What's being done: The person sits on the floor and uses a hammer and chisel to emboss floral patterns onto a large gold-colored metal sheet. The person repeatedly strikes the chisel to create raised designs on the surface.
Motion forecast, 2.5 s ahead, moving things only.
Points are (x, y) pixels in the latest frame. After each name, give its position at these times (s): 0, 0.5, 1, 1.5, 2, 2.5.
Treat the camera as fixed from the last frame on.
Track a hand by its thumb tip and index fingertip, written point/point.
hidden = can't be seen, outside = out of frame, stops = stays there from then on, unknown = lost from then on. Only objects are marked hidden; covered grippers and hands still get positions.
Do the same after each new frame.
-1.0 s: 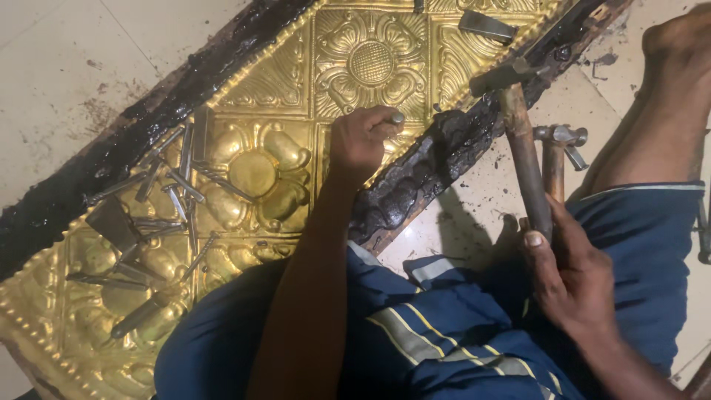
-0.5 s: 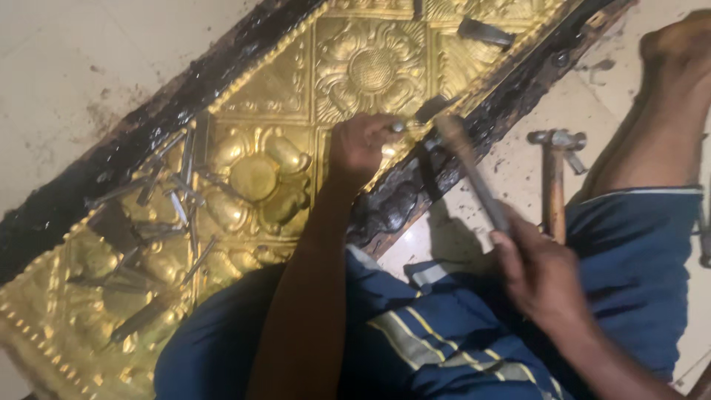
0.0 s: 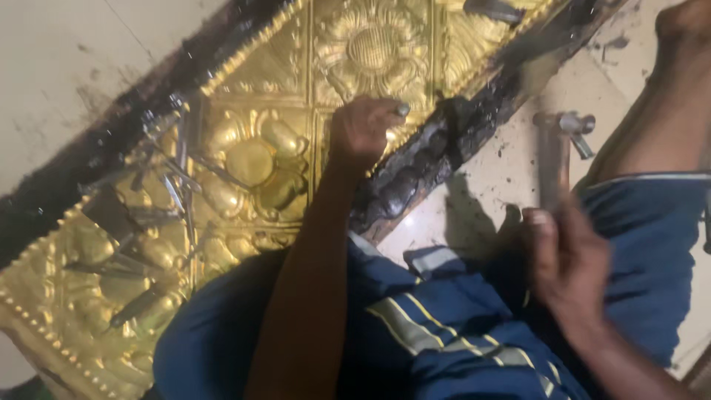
square-headed hammer with dark handle: (547, 150) (547, 153) (549, 148) (551, 163) (464, 172) (460, 164)
small steel chisel: (399, 111) (400, 122) (369, 83) (377, 128) (384, 127) (383, 129)
left hand: (384, 115)/(388, 121) (383, 124)/(393, 129) (372, 99)/(374, 84) (375, 132)/(379, 123) (379, 132)/(386, 125) (377, 127)/(392, 123)
right hand: (538, 227)/(550, 205) (520, 224)/(528, 197) (540, 229)/(557, 193) (478, 218)/(479, 210) (491, 255)/(492, 232) (488, 224)/(497, 188)

